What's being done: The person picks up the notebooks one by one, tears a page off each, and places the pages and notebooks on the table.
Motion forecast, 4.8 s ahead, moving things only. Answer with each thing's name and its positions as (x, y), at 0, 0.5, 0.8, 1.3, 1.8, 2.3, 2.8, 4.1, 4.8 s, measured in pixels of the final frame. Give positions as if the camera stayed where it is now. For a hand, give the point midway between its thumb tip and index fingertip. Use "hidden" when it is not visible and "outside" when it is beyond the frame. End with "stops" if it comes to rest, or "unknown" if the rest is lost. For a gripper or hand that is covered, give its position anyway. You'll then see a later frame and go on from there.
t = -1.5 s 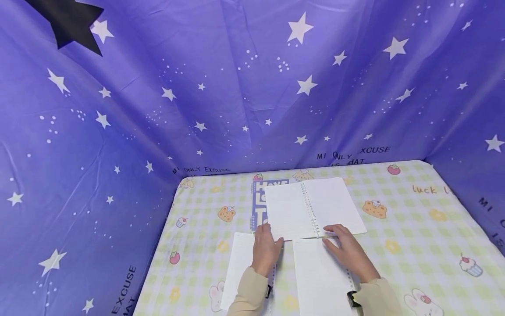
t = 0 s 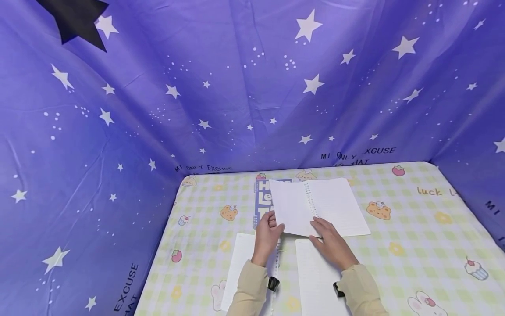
spiral notebook with pale purple cover: (318, 208) (323, 207) (325, 206) (329, 205) (332, 202) (332, 200) (333, 200) (339, 203) (339, 207)
left hand: (286, 218) (296, 212) (302, 210) (315, 205) (327, 203) (327, 206) (333, 219) (336, 226) (337, 230)
right hand: (318, 230) (313, 228) (311, 222) (316, 216) (323, 210) (333, 209) (344, 210) (373, 220) (369, 230)

